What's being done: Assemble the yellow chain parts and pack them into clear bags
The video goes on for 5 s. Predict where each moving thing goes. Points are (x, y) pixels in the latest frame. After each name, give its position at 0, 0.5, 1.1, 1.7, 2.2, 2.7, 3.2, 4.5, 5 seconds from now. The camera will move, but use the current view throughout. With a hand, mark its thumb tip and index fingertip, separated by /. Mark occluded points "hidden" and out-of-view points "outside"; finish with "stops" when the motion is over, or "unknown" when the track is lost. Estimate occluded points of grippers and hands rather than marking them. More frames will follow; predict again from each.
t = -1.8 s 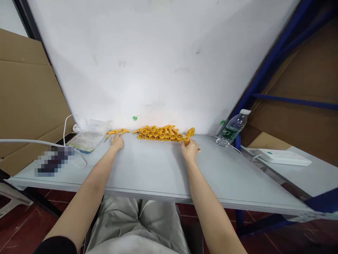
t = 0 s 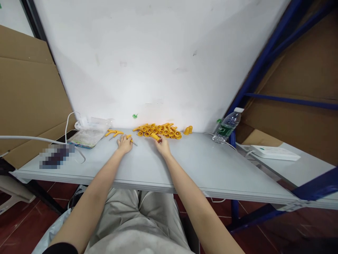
yellow T-handle with metal spiral: (130, 138) (132, 142) (134, 139) (136, 137) (137, 137) (137, 137) (139, 138) (139, 133) (152, 121)
yellow plastic sleeve: (155, 137) (153, 137) (152, 138) (148, 136) (149, 137) (148, 136) (150, 138) (151, 136) (162, 126)
left hand: (131, 143)/(132, 140) (130, 143)/(131, 141) (131, 140)/(133, 138) (135, 139)/(137, 135) (136, 139)/(138, 136) (136, 139)/(138, 135) (138, 139)/(140, 135) (134, 139)/(134, 133) (72, 149)/(61, 145)
right hand: (154, 139)/(155, 135) (153, 140)/(154, 136) (152, 141)/(152, 135) (149, 137)/(149, 132) (150, 138)/(151, 140) (151, 134)/(151, 136) (156, 130)/(152, 141) (155, 131)/(154, 136) (164, 123)/(165, 126)

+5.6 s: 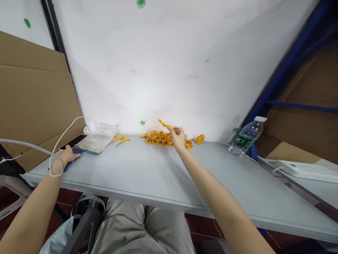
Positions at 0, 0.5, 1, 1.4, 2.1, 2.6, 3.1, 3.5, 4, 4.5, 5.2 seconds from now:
yellow T-handle with metal spiral: (164, 124) (151, 126) (152, 131) stops
yellow T-handle with metal spiral: (124, 140) (124, 140) (124, 139) (134, 145) (136, 148) (136, 149) (136, 149) (136, 149) (136, 149) (135, 149) (140, 150)
yellow plastic sleeve: (173, 130) (155, 132) (146, 137) stops
yellow plastic sleeve: (199, 140) (199, 140) (199, 140) (199, 140) (199, 140) (199, 141) (199, 141) (198, 141) (201, 142) (200, 134) (160, 139)
left hand: (81, 154)/(72, 150) (93, 141)/(93, 138) (123, 146)/(125, 143) (134, 147)/(136, 149) (130, 151)/(136, 147) (130, 151)/(136, 147) (131, 150)/(136, 147) (131, 150)/(136, 147) (131, 150)/(136, 147) (131, 150)/(135, 146) (135, 152)/(139, 148)
right hand: (170, 127)/(172, 128) (155, 134)/(153, 131) (154, 135)/(154, 131) (196, 134)/(194, 131) (194, 145)/(195, 142) (192, 144)/(194, 141) (193, 145)/(194, 143) (194, 144)/(194, 142) (196, 147)/(196, 144) (196, 136)/(199, 133) (161, 142)/(163, 138)

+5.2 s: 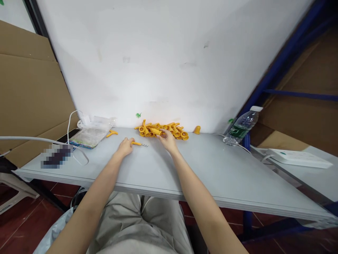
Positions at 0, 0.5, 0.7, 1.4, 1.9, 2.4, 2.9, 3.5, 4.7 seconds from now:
yellow T-handle with metal spiral: (136, 143) (134, 140) (134, 139) (138, 138) stops
yellow plastic sleeve: (155, 131) (153, 138) stops
left hand: (131, 145)/(134, 141) (130, 142)/(133, 138) (130, 141)/(133, 137) (136, 140)/(138, 136) (136, 140)/(139, 135) (137, 140)/(140, 136) (137, 140)/(140, 137) stops
right hand: (156, 135)/(159, 130) (155, 141)/(154, 135) (156, 141)/(155, 135) (153, 141)/(152, 134) (153, 141)/(152, 134) (153, 138)/(152, 135) (154, 138)/(153, 134) (156, 134)/(159, 142) (154, 140)/(153, 133)

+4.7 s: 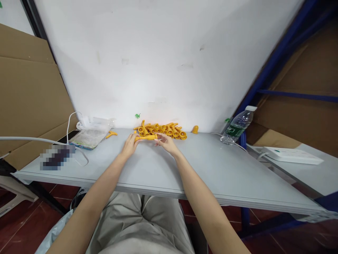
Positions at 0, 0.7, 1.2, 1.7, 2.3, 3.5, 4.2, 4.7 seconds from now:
yellow T-handle with metal spiral: (138, 138) (139, 138) (139, 138) (140, 139) (156, 117) (145, 124) stops
yellow T-handle with metal spiral: (111, 134) (111, 134) (111, 134) (111, 134) (111, 134) (111, 134) (121, 136) (130, 141)
yellow plastic sleeve: (151, 137) (151, 137) (151, 138) (151, 138) (165, 123) (152, 130) hidden hidden
left hand: (139, 139)/(140, 137) (140, 139)/(140, 137) (140, 139)/(140, 137) (141, 140)/(141, 137) (133, 136)/(131, 131) (128, 138)/(127, 133) (120, 138)/(121, 134) (126, 140)/(129, 137)
right hand: (154, 140)/(153, 133) (154, 138)/(153, 137) (154, 133)/(156, 142) (154, 136)/(153, 137) (160, 124)/(163, 120) (150, 140)/(147, 129) (160, 140)/(158, 133) (162, 138)/(160, 132)

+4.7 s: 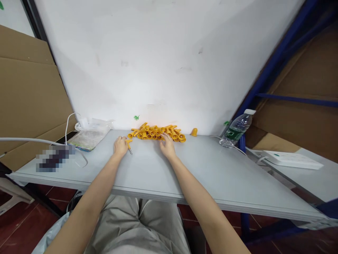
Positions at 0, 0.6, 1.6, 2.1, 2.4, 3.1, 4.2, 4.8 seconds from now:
yellow T-handle with metal spiral: (128, 143) (132, 144) (135, 144) (135, 144) (135, 144) (136, 145) (135, 144) (134, 141)
yellow plastic sleeve: (194, 132) (194, 132) (194, 132) (194, 132) (195, 132) (195, 134) (167, 133) (157, 140)
left hand: (125, 142)/(127, 139) (130, 146)/(131, 139) (133, 147)/(136, 142) (133, 147)/(135, 145) (133, 148)/(135, 145) (134, 148)/(135, 145) (135, 147)/(136, 143) (134, 143)/(136, 138)
right hand: (161, 141)/(159, 135) (161, 141)/(159, 135) (178, 133)/(176, 129) (190, 137)/(190, 134) (189, 135)/(191, 134) (190, 137)/(192, 135) (165, 136)/(170, 132) (159, 143)/(158, 136)

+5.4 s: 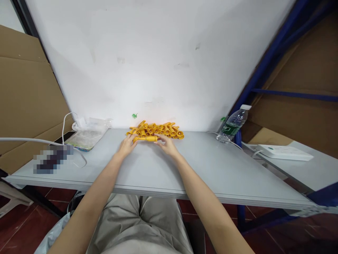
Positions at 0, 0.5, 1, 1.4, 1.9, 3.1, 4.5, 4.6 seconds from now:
right hand: (154, 142)/(153, 134) (154, 138)/(154, 134) (155, 139)/(154, 140) (157, 132)/(155, 141) (155, 134)/(155, 140) (154, 137)/(153, 134) stops

